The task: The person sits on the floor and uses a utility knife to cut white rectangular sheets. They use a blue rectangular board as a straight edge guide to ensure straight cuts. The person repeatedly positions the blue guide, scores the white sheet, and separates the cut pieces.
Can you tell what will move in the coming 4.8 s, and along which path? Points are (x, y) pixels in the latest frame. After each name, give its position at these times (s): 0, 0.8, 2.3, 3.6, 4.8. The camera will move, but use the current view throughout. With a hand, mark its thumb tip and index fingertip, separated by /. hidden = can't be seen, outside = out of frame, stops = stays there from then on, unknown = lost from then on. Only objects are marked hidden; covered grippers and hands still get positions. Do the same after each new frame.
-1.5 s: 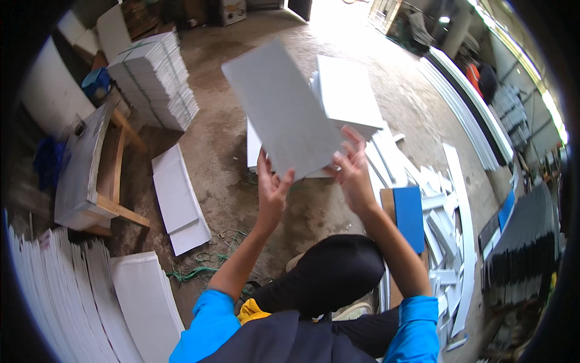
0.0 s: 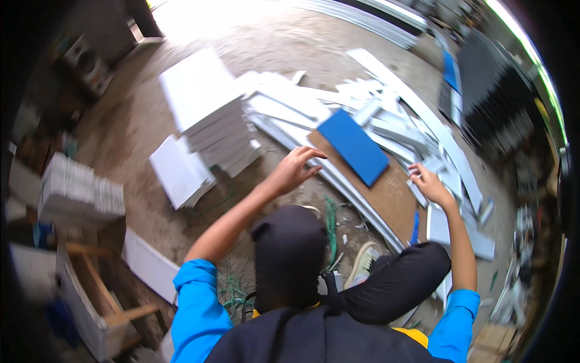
blue rectangular board: (353, 147) (353, 147) (353, 147) (353, 147) (405, 202)
blue utility knife: (415, 227) (409, 219) (432, 272) (429, 229) (438, 246)
long white sheet: (462, 234) (462, 234) (462, 226) (442, 253) (442, 253)
left hand: (320, 171)/(324, 159) (381, 187)/(385, 182) (420, 203)/(417, 202) (367, 176)/(367, 165) (369, 188)/(369, 179)
right hand: (413, 180)/(411, 173) (405, 231)/(414, 230) (422, 278)/(431, 280) (414, 220)/(425, 213) (419, 247)/(431, 235)

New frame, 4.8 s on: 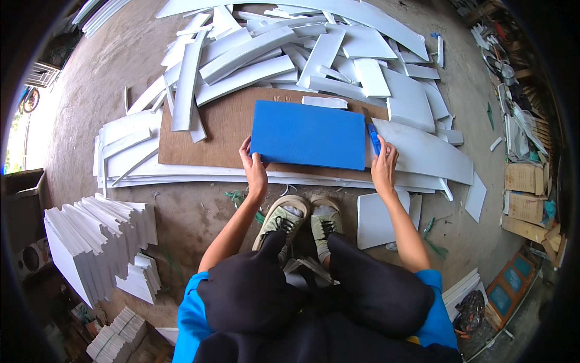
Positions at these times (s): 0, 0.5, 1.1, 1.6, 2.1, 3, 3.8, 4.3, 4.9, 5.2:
blue rectangular board: (308, 135) (322, 141) (319, 141) (318, 141) (318, 140) (308, 144) (300, 141) (295, 142) (296, 148) (296, 148)
blue utility knife: (372, 134) (372, 134) (372, 134) (372, 134) (372, 134) (372, 134) (372, 134) (372, 134) (376, 146) (366, 150)
left hand: (255, 152)/(250, 137) (272, 154)/(258, 138) (272, 156)/(264, 133) (271, 154)/(266, 132) (271, 154)/(265, 123) (264, 138)/(247, 130) (341, 129)/(339, 111) (339, 122)/(334, 113) stops
right hand: (377, 157)/(382, 136) (377, 153)/(386, 135) (365, 153)/(375, 130) (368, 153)/(380, 128) (367, 151)/(380, 127) (361, 146)/(373, 131) (343, 146)/(354, 130) (380, 144)/(390, 133) (371, 148)/(374, 146) (365, 148)/(360, 161)

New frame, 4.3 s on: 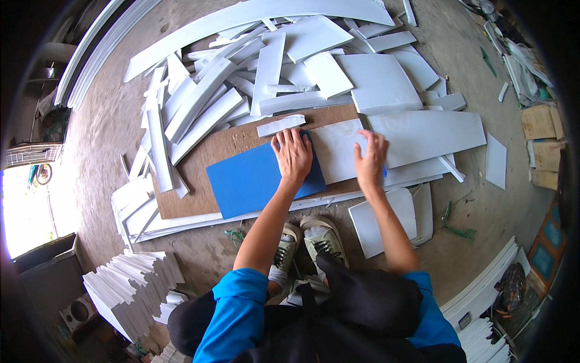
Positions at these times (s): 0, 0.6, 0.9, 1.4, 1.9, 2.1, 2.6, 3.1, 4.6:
blue utility knife: (382, 163) (355, 150) (343, 158) (336, 159) (312, 149) (314, 147) (311, 143) (336, 198) (336, 200)
right hand: (358, 147)/(365, 132) (350, 154)/(355, 150) (342, 157)/(342, 171) (334, 164)/(338, 160) (316, 158)/(324, 147) (316, 153)/(323, 146) (314, 145)/(322, 144) (335, 197)/(342, 194) (334, 200)/(341, 198)

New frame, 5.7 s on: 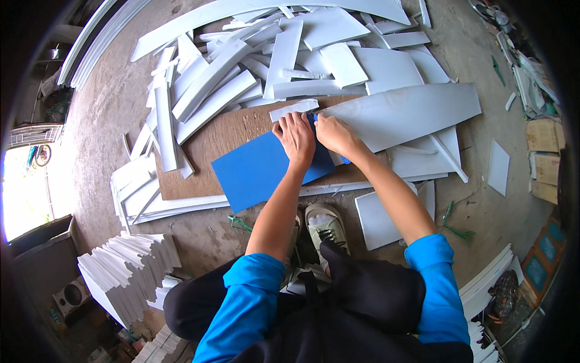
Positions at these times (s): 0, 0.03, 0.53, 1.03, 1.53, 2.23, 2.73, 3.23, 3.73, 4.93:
blue rectangular board: (272, 165) (272, 165) (271, 165) (271, 165) (271, 165) (223, 170) (228, 187) stops
blue utility knife: (320, 124) (320, 124) (319, 124) (335, 167) (341, 159) (349, 149) (358, 122) (358, 95) (337, 135) (317, 124)
long white sheet: (397, 115) (397, 115) (396, 115) (396, 115) (396, 115) (396, 115) (369, 130) (367, 98) (350, 109) (349, 104)
left hand: (304, 116)/(299, 118) (304, 116)/(299, 118) (303, 115)/(298, 117) (302, 115)/(297, 117) (306, 116)/(297, 115) (272, 133)/(267, 115) (316, 149)/(309, 125) (306, 123)/(296, 102) (306, 125)/(298, 112) (304, 117)/(297, 106)
right hand: (317, 122)/(324, 124) (317, 122)/(324, 124) (318, 125)/(324, 126) (337, 171)/(341, 167) (343, 190)/(347, 186) (347, 150)/(352, 145) (359, 126)/(362, 123) (360, 100)/(362, 89) (336, 144)/(342, 136) (320, 135)/(327, 129)

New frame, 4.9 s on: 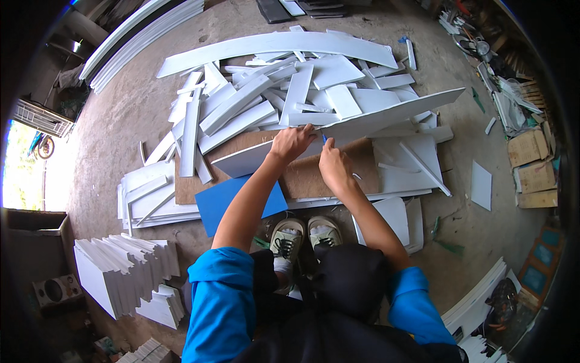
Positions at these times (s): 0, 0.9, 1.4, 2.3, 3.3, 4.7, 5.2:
blue utility knife: (324, 142) (370, 170) (380, 160) (357, 158) (354, 158) (352, 152) (356, 166)
long white sheet: (349, 129) (358, 129) (375, 131) (370, 137) stops
left hand: (315, 138)/(310, 129) (314, 143)/(312, 134) (332, 139)/(330, 131) (336, 141)/(335, 129) (340, 146)/(338, 133) (339, 143)/(335, 134) (342, 147)/(338, 138)
right hand: (327, 151)/(331, 147) (363, 175)/(379, 151) (379, 175)/(383, 164) (359, 169)/(362, 168) (351, 165)/(359, 161) (352, 157)/(357, 155) (353, 154)/(355, 153)

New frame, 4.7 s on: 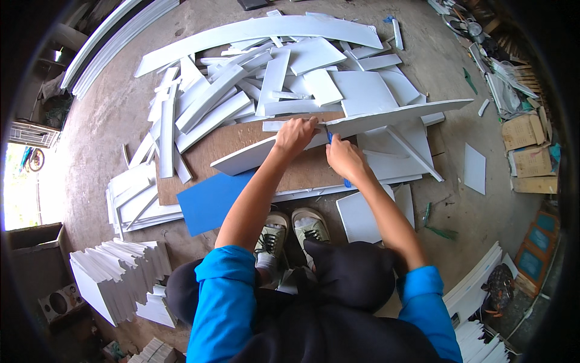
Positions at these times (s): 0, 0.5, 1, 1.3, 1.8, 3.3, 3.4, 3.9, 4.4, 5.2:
blue utility knife: (332, 142) (337, 156) (332, 142) (328, 138) (330, 138) (326, 151) (327, 151) (328, 157) (330, 164) (337, 170)
long white sheet: (351, 125) (354, 127) (355, 126) (354, 126) (358, 124) (351, 130) (352, 130) (354, 127) (388, 115) (386, 113)
white rectangular panel: hidden hidden hidden hidden hidden hidden hidden hidden (257, 154) (250, 137)
left hand: (318, 132)/(313, 123) (321, 137)/(317, 127) (319, 134)/(313, 125) (325, 129)/(318, 122) (327, 127)/(320, 119) (330, 137)/(325, 129) (329, 138)/(323, 130) (325, 135)/(319, 128) (319, 128)/(312, 123) (266, 95)/(261, 88)
right hand: (332, 147)/(338, 144) (334, 144)/(336, 141) (333, 149)/(336, 146) (329, 144)/(330, 144) (328, 145)/(330, 148) (324, 154)/(328, 151) (324, 154)/(329, 150) (323, 156)/(327, 154) (330, 167)/(335, 165) (338, 138)/(341, 136)

